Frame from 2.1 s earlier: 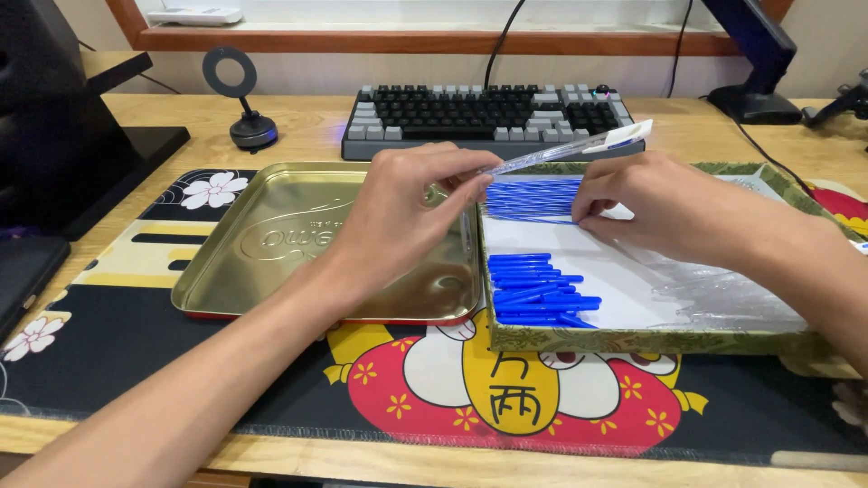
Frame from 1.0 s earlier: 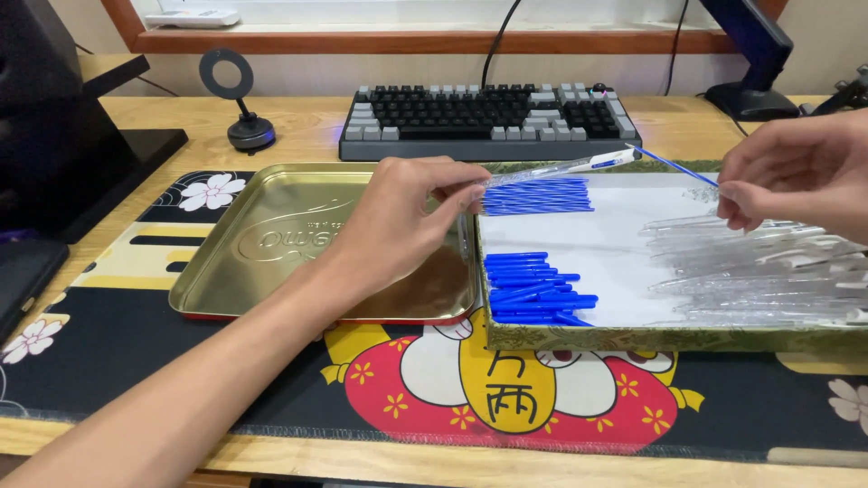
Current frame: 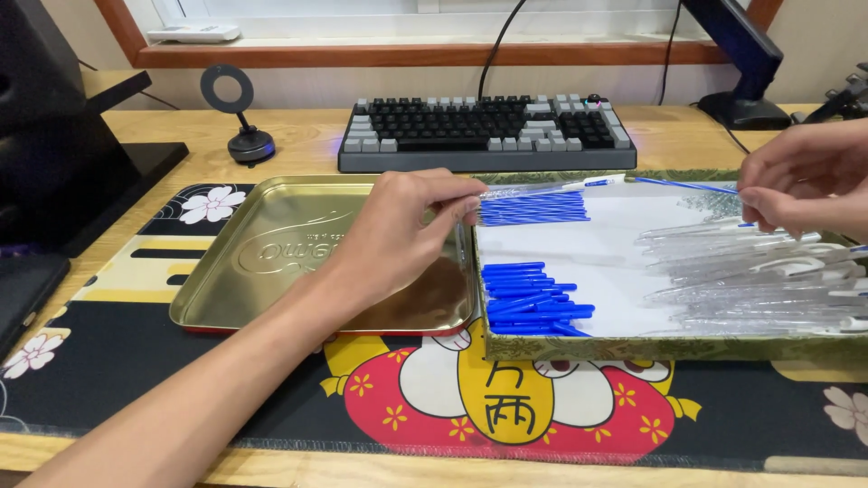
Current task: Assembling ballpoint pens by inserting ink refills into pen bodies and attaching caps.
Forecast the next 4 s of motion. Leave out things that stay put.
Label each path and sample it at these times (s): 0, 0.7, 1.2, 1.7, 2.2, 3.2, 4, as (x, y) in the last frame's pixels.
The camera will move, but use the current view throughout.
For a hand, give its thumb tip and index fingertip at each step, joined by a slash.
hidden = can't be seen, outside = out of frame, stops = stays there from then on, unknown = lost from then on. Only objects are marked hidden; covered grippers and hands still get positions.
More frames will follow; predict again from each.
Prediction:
clear pen barrel with white clip: (548, 187) (550, 191) (558, 192) (550, 155) (555, 179) (538, 164) (536, 169)
thin blue ink refill: (690, 186) (682, 193) (599, 189) (521, 172) (527, 185) (513, 175) (511, 177)
blue pen cap: hidden hidden hidden (513, 266) (514, 264) (636, 135) (638, 146)
right hand: (736, 200)/(734, 203) (730, 203)/(730, 207) (650, 197)/(648, 199) (565, 219)/(556, 237) (538, 267)/(518, 265) (675, 131)/(656, 125) (676, 134)/(661, 140)

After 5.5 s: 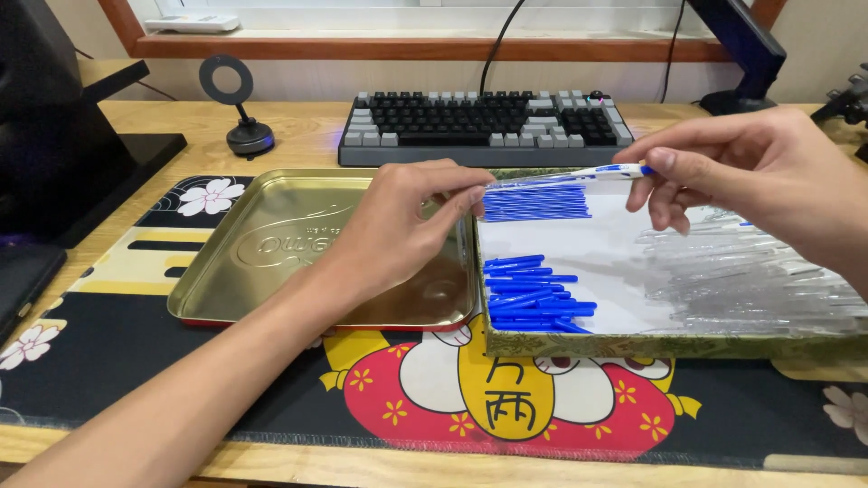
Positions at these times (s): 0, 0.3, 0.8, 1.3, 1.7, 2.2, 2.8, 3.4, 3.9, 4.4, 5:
clear pen barrel with white clip: (562, 178) (564, 186) (562, 201) (560, 217) (569, 216) (563, 200) (579, 201) (429, 200) (450, 219) stops
blue pen cap: (647, 169) (665, 188) hidden hidden hidden hidden (661, 179) (437, 163) (452, 183) stops
left hand: (481, 195)/(504, 188) (484, 195)/(504, 179) (483, 202)/(504, 186) (495, 211)/(508, 203) (501, 216)/(514, 210) (497, 209)/(509, 202) (525, 241)/(532, 217) (438, 207)/(434, 232) (449, 214)/(417, 246) (448, 217)/(422, 239) (447, 218)/(448, 217)
right hand: (649, 159)/(613, 164) (681, 169)/(595, 179) (636, 214)/(601, 201) (583, 232)/(569, 222) (581, 230)/(558, 219) (635, 187)/(579, 193) (586, 201)/(576, 208) (638, 181)/(592, 130) (664, 175)/(638, 178) (758, 269)/(730, 262) (749, 270)/(734, 271)

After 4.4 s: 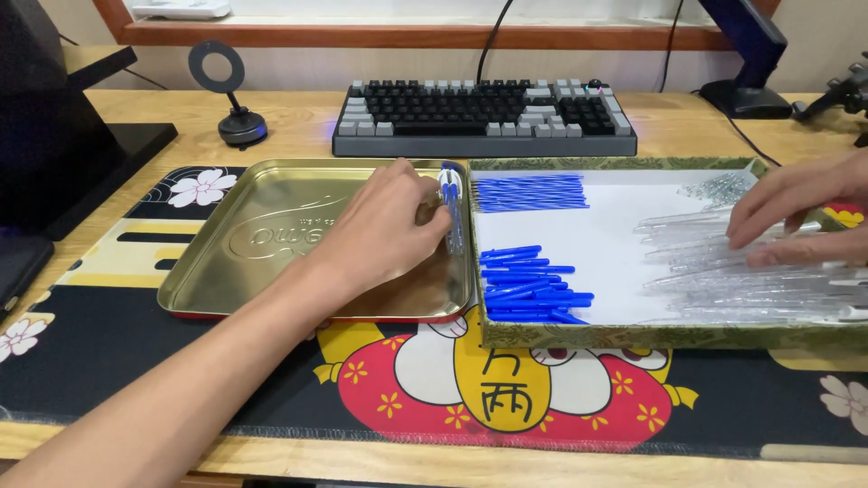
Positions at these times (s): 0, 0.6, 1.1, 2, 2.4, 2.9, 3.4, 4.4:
clear pen barrel with white clip: hidden (779, 258) (679, 173) (545, 174) (545, 175) (548, 198) (552, 192) (547, 200)
small metal spring: hidden hidden hidden hidden hidden (680, 171) (627, 200) (621, 202)
left hand: (442, 209)/(416, 231) (442, 209)/(442, 208) (452, 179)/(470, 176) (489, 194)/(499, 185) (491, 195)/(500, 184) (494, 203)/(504, 197) stops
right hand: (756, 260)/(728, 253) (747, 262)/(731, 263) (713, 195)/(705, 189) (752, 180)/(755, 175) (745, 195)/(748, 190) (683, 189)/(686, 180) (642, 217)/(641, 208) (641, 219)/(635, 214)

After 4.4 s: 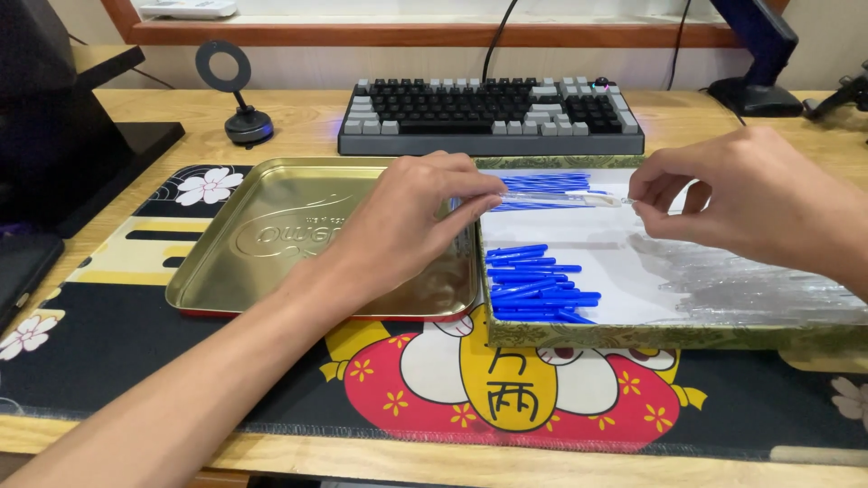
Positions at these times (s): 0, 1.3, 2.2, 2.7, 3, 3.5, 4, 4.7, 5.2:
clear pen barrel with white clip: (553, 198) (545, 186) (544, 137) (552, 150) (556, 156) (557, 167) (558, 173) (519, 143) (525, 147)
thin blue ink refill: hidden hidden hidden (529, 211) (529, 211) (529, 211) (535, 216) (627, 152) (647, 129)
left hand: (501, 203)/(511, 197) (499, 198)/(504, 189) (493, 186)/(493, 195) (495, 189)/(496, 198) (497, 191)/(497, 200) (500, 193)/(497, 202) (499, 195)/(498, 202) (469, 172)/(473, 177) (477, 174)/(474, 178)
right hand: (648, 217)/(642, 212) (605, 183)/(592, 176) (583, 222)/(569, 204) (577, 230)/(570, 217) (580, 235)/(570, 223) (566, 228)/(560, 212) (569, 230)/(563, 218) (672, 170)/(665, 172) (692, 139)/(695, 142)

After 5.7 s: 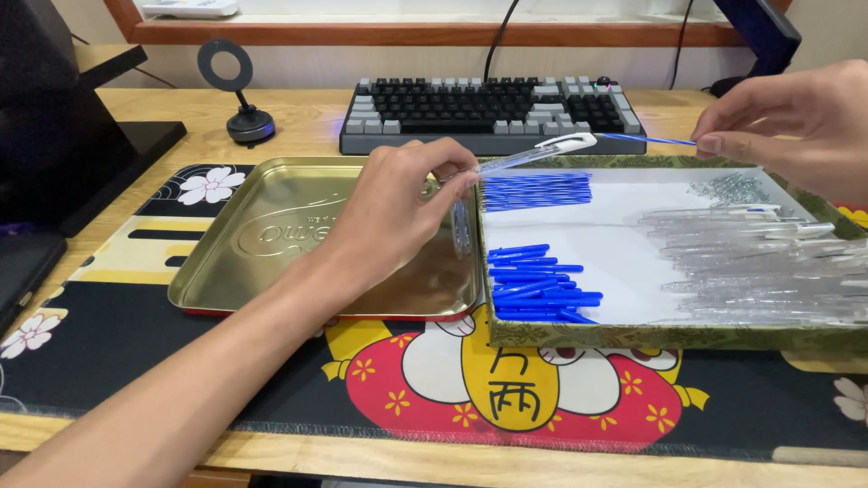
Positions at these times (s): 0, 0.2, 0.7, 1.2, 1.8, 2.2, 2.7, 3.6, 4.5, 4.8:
clear pen barrel with white clip: (529, 156) (531, 157) (540, 177) (533, 159) (532, 163) (532, 162) (532, 160) (535, 156) (539, 163) (539, 168)
thin blue ink refill: (650, 138) (649, 143) (629, 171) (533, 159) (518, 167) (515, 170) (515, 167) (514, 164) (515, 168) (513, 173)
blue pen cap: hidden hidden hidden hidden (523, 269) (561, 193) (661, 105) (625, 129) (625, 146) (621, 157)
left hand: (478, 180)/(479, 176) (480, 180)/(481, 178) (484, 195)/(490, 190) (478, 190)/(478, 191) (479, 190)/(476, 193) (478, 191)/(481, 196) (484, 193)/(483, 196) (480, 187)/(478, 187) stops
right hand: (696, 143)/(702, 147) (697, 147)/(702, 149) (682, 166)/(673, 166) (599, 146)/(593, 140) (543, 275)/(526, 274) (575, 208)/(558, 206) (652, 102)/(635, 115) (638, 123)/(636, 144) (633, 130)/(628, 154) (629, 140)/(628, 165)

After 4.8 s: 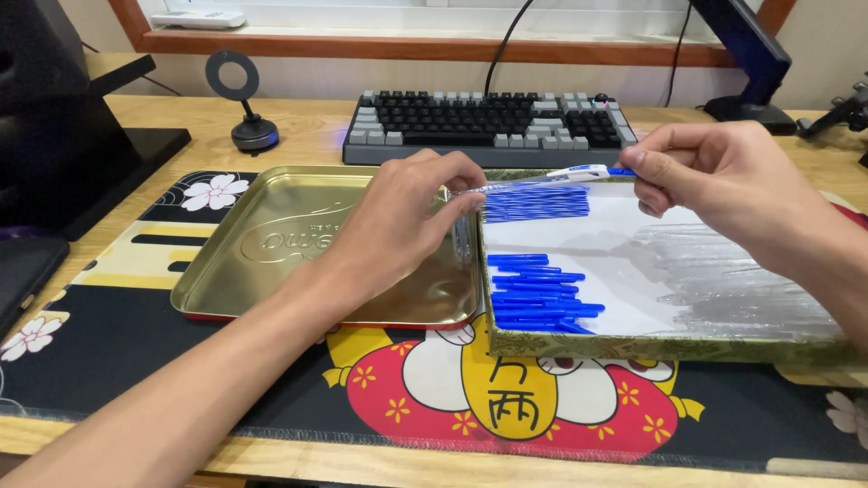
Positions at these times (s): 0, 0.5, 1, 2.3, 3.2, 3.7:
clear pen barrel with white clip: (541, 182) (550, 199) (551, 203) (564, 173) (575, 200) (518, 133)
blue pen cap: (620, 172) hidden hidden (662, 135) (652, 183) (567, 74)
left hand: (482, 200)/(483, 192) (478, 205)/(479, 193) (489, 218)/(483, 214) (508, 211)/(503, 204) (520, 231)/(514, 222) (493, 186)/(507, 150)
right hand: (628, 156)/(627, 180) (603, 196)/(582, 184) (599, 198)/(582, 184) (637, 153)/(597, 188) (574, 205)/(552, 208) (592, 172)/(566, 124)

